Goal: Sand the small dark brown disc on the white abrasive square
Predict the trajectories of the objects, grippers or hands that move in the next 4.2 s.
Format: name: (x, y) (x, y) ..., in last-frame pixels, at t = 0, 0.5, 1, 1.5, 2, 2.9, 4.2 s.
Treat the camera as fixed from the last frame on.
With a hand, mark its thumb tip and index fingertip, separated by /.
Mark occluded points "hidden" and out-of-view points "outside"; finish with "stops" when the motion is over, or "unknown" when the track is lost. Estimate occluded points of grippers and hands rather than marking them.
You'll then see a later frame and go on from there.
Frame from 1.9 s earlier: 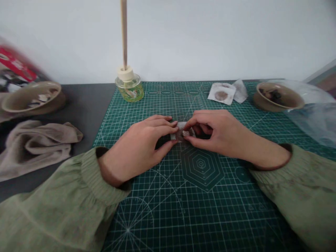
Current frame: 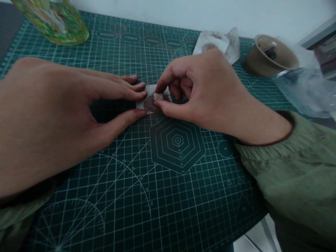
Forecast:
small dark brown disc: (158, 99) (159, 104) (156, 103) (151, 101) (157, 100) (157, 91) (146, 88)
right hand: (153, 102)/(157, 102) (149, 106)/(156, 104) (156, 107)/(157, 105) (153, 105)/(154, 103) (154, 104)/(154, 102) (145, 106)/(152, 94) (141, 130)/(151, 76)

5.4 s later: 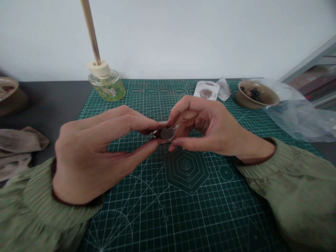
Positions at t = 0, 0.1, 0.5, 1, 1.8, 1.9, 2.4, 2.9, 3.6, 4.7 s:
small dark brown disc: (167, 133) (167, 134) (167, 133) (168, 136) (168, 135) (167, 134) (167, 136) (166, 133) (161, 124) (162, 128)
left hand: (158, 133)/(162, 131) (159, 133)/(162, 131) (158, 134)/(163, 132) (161, 140)/(175, 132) (166, 140)/(169, 131) (165, 141)/(168, 129) (166, 140)/(166, 132) (172, 136)/(164, 130) (171, 133)/(156, 124) (175, 135)/(158, 126)
right hand: (169, 153)/(169, 125) (169, 152)/(169, 125) (169, 154)/(170, 127) (163, 136)/(168, 120) (167, 130)/(168, 122) (169, 130)/(170, 123) (163, 146)/(170, 127) (165, 129)/(167, 124) (190, 127)/(159, 119) (192, 121)/(155, 114)

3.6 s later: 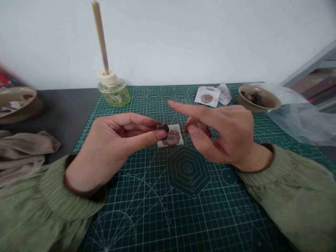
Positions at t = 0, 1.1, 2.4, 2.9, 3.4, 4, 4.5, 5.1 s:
small dark brown disc: (164, 129) (165, 132) (168, 138) (168, 139) stops
left hand: (173, 137)/(159, 128) (177, 139)/(161, 130) (176, 149)/(165, 137) (175, 151)/(164, 137) (180, 151)/(165, 138) (178, 152)/(166, 139) (177, 151)/(166, 139) (175, 151)/(169, 133)
right hand: (191, 131)/(162, 124) (193, 125)/(158, 119) (194, 132)/(162, 131) (198, 120)/(166, 119) (171, 145)/(174, 143) (171, 146)/(175, 144) (172, 147)/(175, 146) (171, 144)/(175, 143)

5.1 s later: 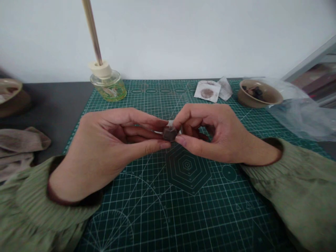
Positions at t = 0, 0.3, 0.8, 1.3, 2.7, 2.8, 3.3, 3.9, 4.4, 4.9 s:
left hand: (175, 148)/(168, 128) (170, 145)/(168, 129) (169, 146)/(170, 132) (169, 146)/(169, 133) (164, 143)/(168, 133) (164, 142)/(168, 132) (164, 141)/(169, 132) (161, 142)/(168, 133) stops
right hand: (170, 140)/(174, 138) (170, 141)/(176, 140) (170, 141)/(175, 140) (169, 142)/(176, 141) (173, 134)/(170, 130) (172, 134)/(171, 129) (172, 135)/(171, 131) (171, 136)/(169, 134) stops

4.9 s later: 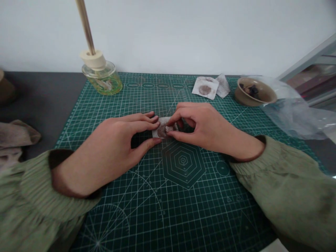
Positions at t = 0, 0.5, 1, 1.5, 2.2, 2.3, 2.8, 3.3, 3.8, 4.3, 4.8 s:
small dark brown disc: (169, 130) (168, 116) (163, 128) (166, 128) (165, 127) (165, 127) (172, 108) (172, 119) (167, 128) stops
left hand: (156, 137)/(161, 126) (158, 133)/(164, 119) (158, 129)/(159, 126) (160, 128)/(160, 126) (159, 128)/(161, 125) (159, 128)/(161, 126) (159, 135)/(162, 126) (158, 136)/(159, 128) (159, 132)/(159, 127) (160, 134)/(163, 127) (157, 134)/(163, 128)
right hand: (162, 131)/(164, 129) (161, 132)/(167, 118) (163, 153)/(165, 121) (164, 150)/(168, 122) (163, 153)/(166, 123) (162, 151)/(163, 123) (168, 118)/(161, 112) (167, 126)/(164, 121) (166, 129)/(167, 126) stops

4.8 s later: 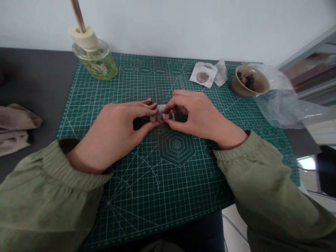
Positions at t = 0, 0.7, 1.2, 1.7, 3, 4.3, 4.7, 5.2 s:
small dark brown disc: (166, 117) (167, 114) (168, 118) (162, 117) (171, 117) (162, 119) (164, 106) (164, 109)
left hand: (155, 121)/(161, 116) (157, 121)/(160, 116) (156, 121)/(160, 115) (156, 121)/(160, 116) (156, 122)/(162, 117) (157, 121)/(162, 116) (161, 119)/(163, 111) (161, 110)/(157, 108)
right hand: (164, 118)/(165, 116) (164, 117)/(164, 115) (164, 119)/(165, 117) (163, 119)/(164, 117) (165, 117)/(165, 116) (163, 117)/(163, 117) (157, 120)/(165, 107) (163, 138)/(169, 102)

